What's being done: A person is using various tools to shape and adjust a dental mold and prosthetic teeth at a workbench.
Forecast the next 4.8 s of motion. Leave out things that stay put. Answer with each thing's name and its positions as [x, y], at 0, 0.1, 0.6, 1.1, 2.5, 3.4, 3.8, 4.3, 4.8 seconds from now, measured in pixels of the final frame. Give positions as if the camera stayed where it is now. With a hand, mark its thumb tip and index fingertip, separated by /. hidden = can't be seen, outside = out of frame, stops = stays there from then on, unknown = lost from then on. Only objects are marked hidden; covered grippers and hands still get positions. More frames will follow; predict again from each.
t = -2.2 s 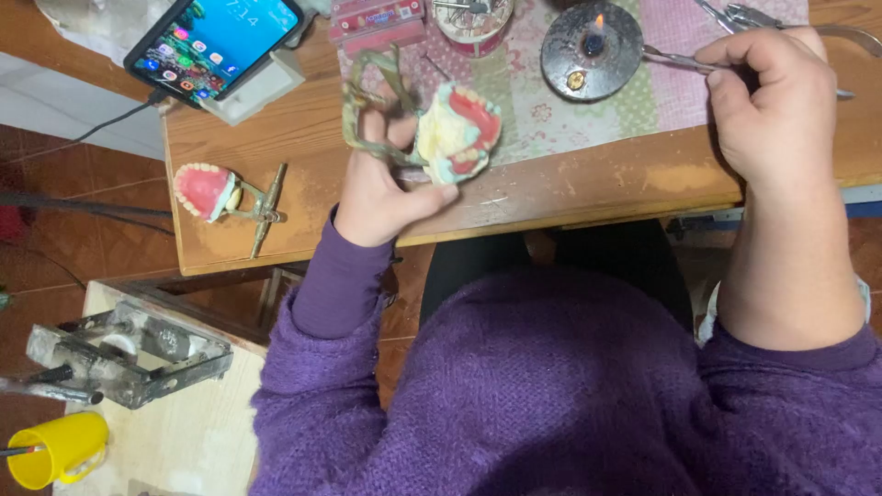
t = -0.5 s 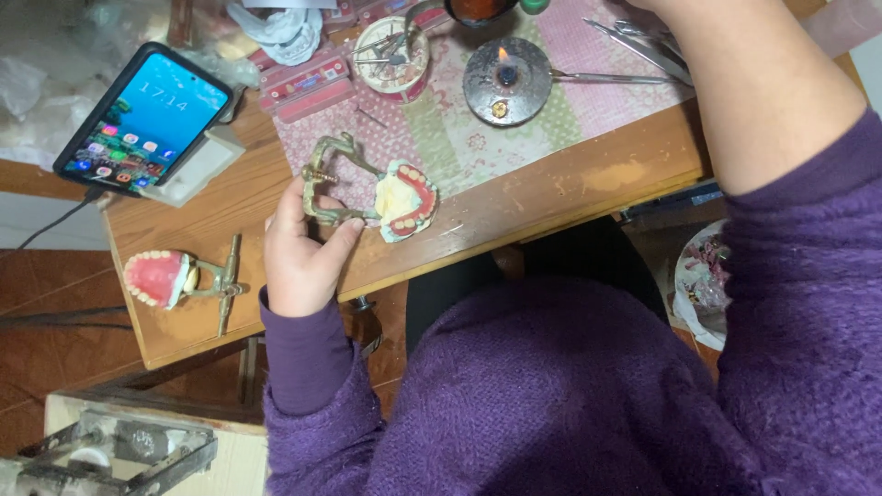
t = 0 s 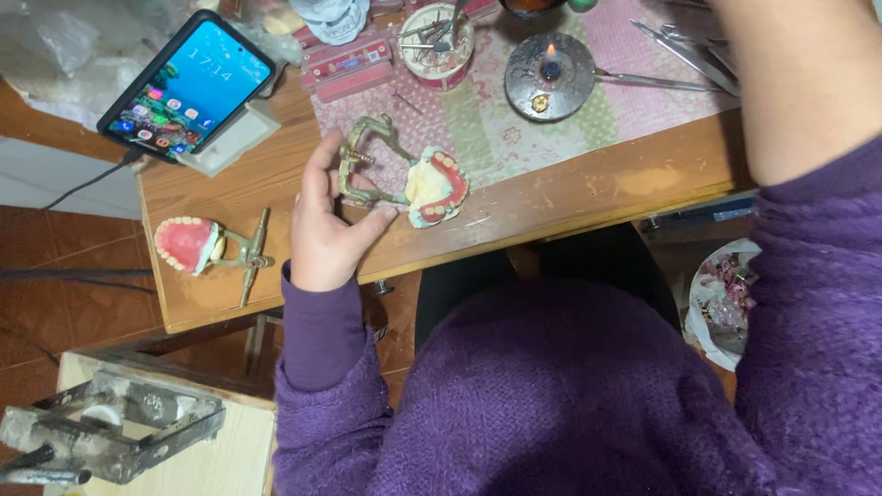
brass articulator with lower denture cast: [411, 176] [408, 176] [407, 176] [405, 182] [408, 175] [392, 174] [393, 175] [391, 173] [385, 172]
thin metal carving tool: hidden hidden [683, 102] [608, 166] hidden [384, 180] [387, 181] [381, 176] [380, 174]
left hand: [396, 215]/[339, 135] [397, 216]/[331, 131] [390, 211]/[327, 128] [371, 213]/[312, 149] [327, 208]/[290, 181] [422, 218]/[405, 198] [421, 218]/[406, 200] stops

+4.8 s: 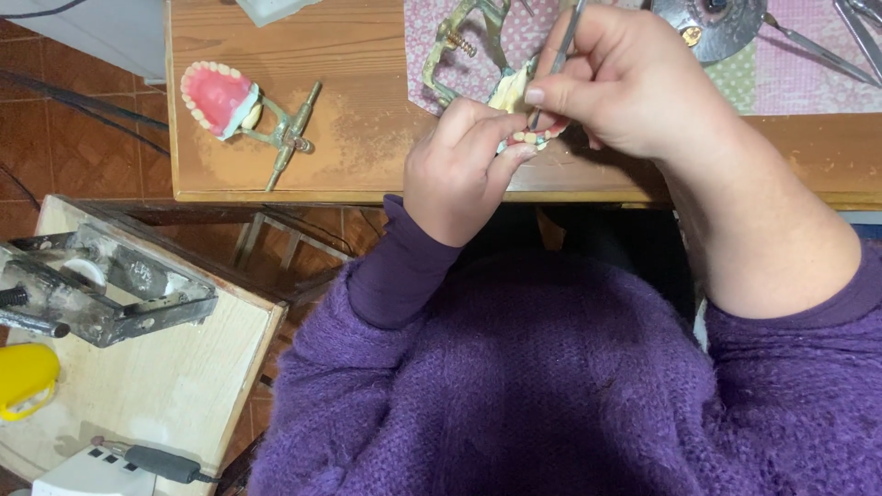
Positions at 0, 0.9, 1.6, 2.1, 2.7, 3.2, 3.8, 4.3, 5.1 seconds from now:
brass articulator with lower denture cast: [499, 77] [518, 77] [527, 82] [527, 82] [527, 82] [531, 72] [522, 73] stops
metal wax spatula: [824, 54] [824, 54] [824, 54] [845, 44] [821, 28] [830, 30] [637, 186] [609, 202] [598, 201]
thin metal carving tool: [561, 52] outside [877, 46] stops
small prosthetic tooth: hidden hidden [412, 43] [393, 49] [372, 55] stops
left hand: [525, 144]/[522, 121] [554, 124]/[559, 100] [407, 50]/[410, 22] [351, 57]/[351, 75] [454, 105]/[458, 84] [561, 140]/[558, 108] [547, 126]/[549, 107] stops
right hand: [534, 94]/[544, 83] outside [857, 65]/[875, 53] [789, 99]/[832, 43] [829, 17]/[827, 20] [844, 19]/[809, 10] [601, 181]/[627, 175] [573, 183]/[599, 186] [569, 184]/[574, 184]

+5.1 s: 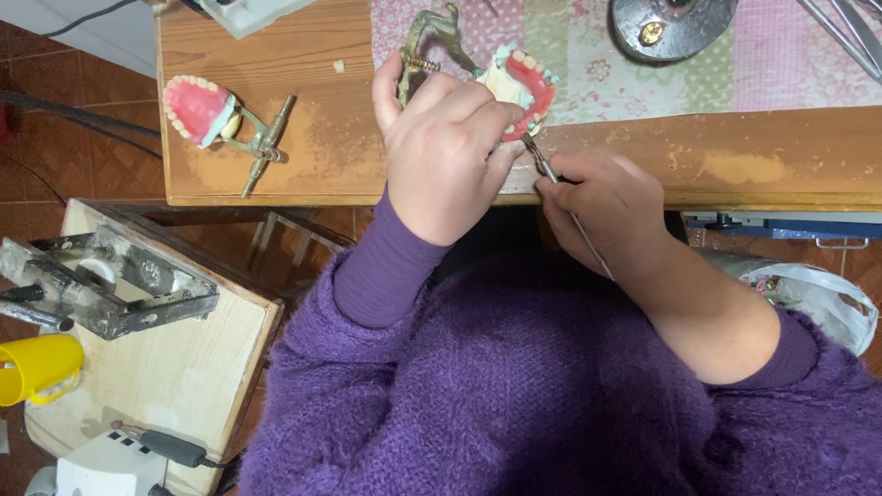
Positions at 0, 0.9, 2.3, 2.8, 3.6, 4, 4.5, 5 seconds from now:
metal wax spatula: [568, 205] [561, 206] [575, 197] [553, 203] [580, 193] [576, 199] [565, 202] [582, 189]
right hand: [544, 187]/[547, 188] [539, 184]/[547, 180] [537, 177]/[564, 185] [526, 171]/[534, 177] [545, 170]/[578, 187] [540, 173]/[569, 188] [534, 175]/[560, 185] [550, 165]/[574, 177]

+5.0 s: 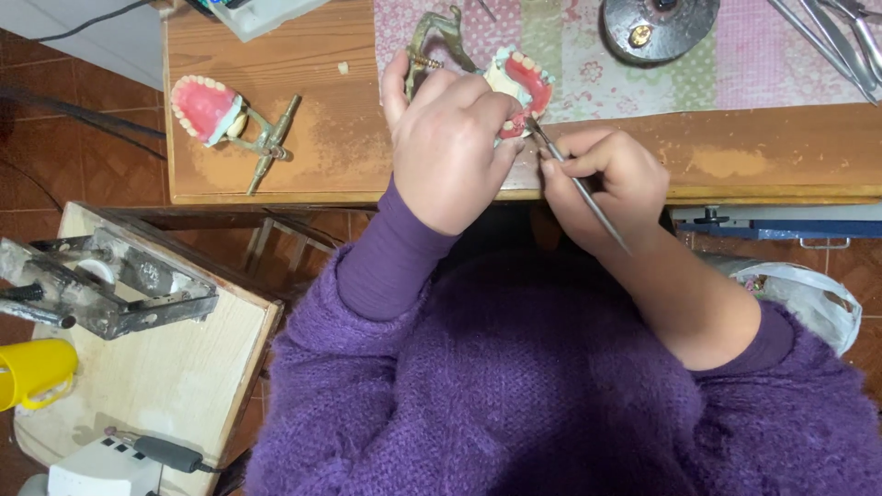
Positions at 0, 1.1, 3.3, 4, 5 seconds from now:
brass articulator with lower denture cast: [485, 76] [485, 71] [471, 107] [471, 103] [486, 81]
metal wax spatula: [579, 185] [557, 119] outside [762, 63] [762, 63]
translucent plastic torch bottle: hidden hidden outside outside [595, 146]
left hand: [512, 135]/[510, 112] [508, 101]/[503, 107] unknown
right hand: [548, 161]/[572, 173] [519, 118]/[536, 106] outside outside [543, 186]/[605, 100]

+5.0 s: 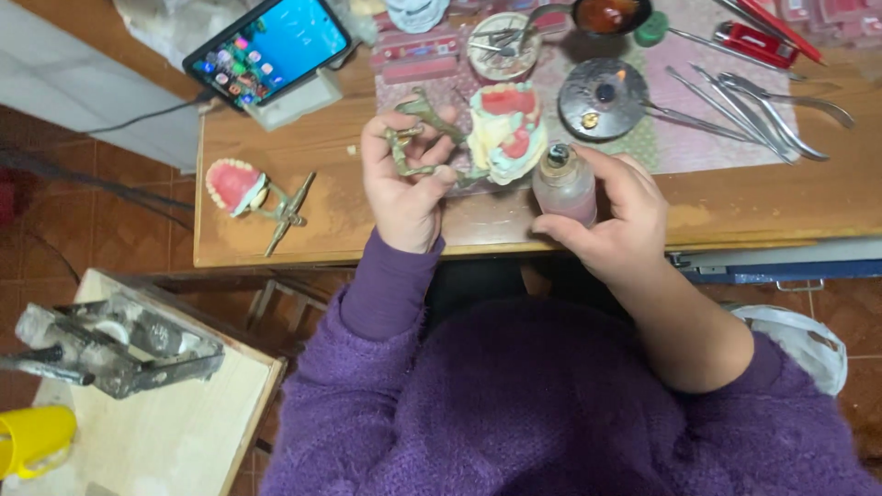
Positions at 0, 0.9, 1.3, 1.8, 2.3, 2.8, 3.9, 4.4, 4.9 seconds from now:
translucent plastic torch bottle: [565, 187] [564, 189] [734, 147] outside outside stops
flat steel scalpel: [747, 114] [747, 114] [747, 114] [747, 114] [747, 114] [710, 72] [626, 142] [547, 154] [546, 153]
left hand: [462, 164]/[406, 123] [456, 179]/[405, 127] [444, 168]/[411, 121] [447, 158]/[421, 104] [439, 156]/[407, 105] [442, 160]/[405, 108] [441, 190]/[401, 130] [450, 204]/[399, 145] [475, 219]/[403, 159]
right hand: [526, 222]/[572, 152] [537, 226]/[568, 161] [707, 181]/[755, 116] outside [769, 102]/[766, 89] [743, 88]/[738, 76] [649, 151]/[634, 134] [524, 173]/[572, 175] [531, 163]/[575, 170]

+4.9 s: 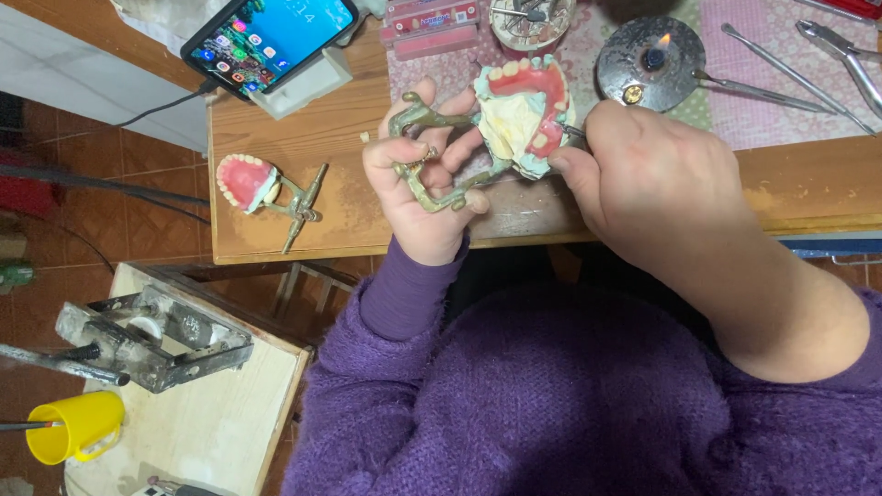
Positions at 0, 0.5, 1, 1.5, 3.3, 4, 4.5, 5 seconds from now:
brass articulator with lower denture cast: [489, 131] [483, 126] [483, 128] [496, 134] [499, 115] [500, 110] [494, 116] [474, 116]
translucent plastic torch bottle: outside outside outside outside outside outside outside [581, 169]
flat steel scalpel: [573, 132] [568, 134] hidden hidden outside [839, 144] [819, 140] [819, 140]
left hand: [496, 209]/[416, 148] [501, 205]/[419, 154] [505, 209]/[423, 161] [507, 212]/[437, 168] [461, 143]/[426, 101] [466, 149]/[429, 101] [473, 170]/[423, 114] [465, 174]/[404, 129]
right hand: [557, 144]/[607, 150] [557, 144]/[600, 154] [560, 152]/[589, 168] [569, 165]/[610, 200] outside outside outside [573, 212]/[597, 135]

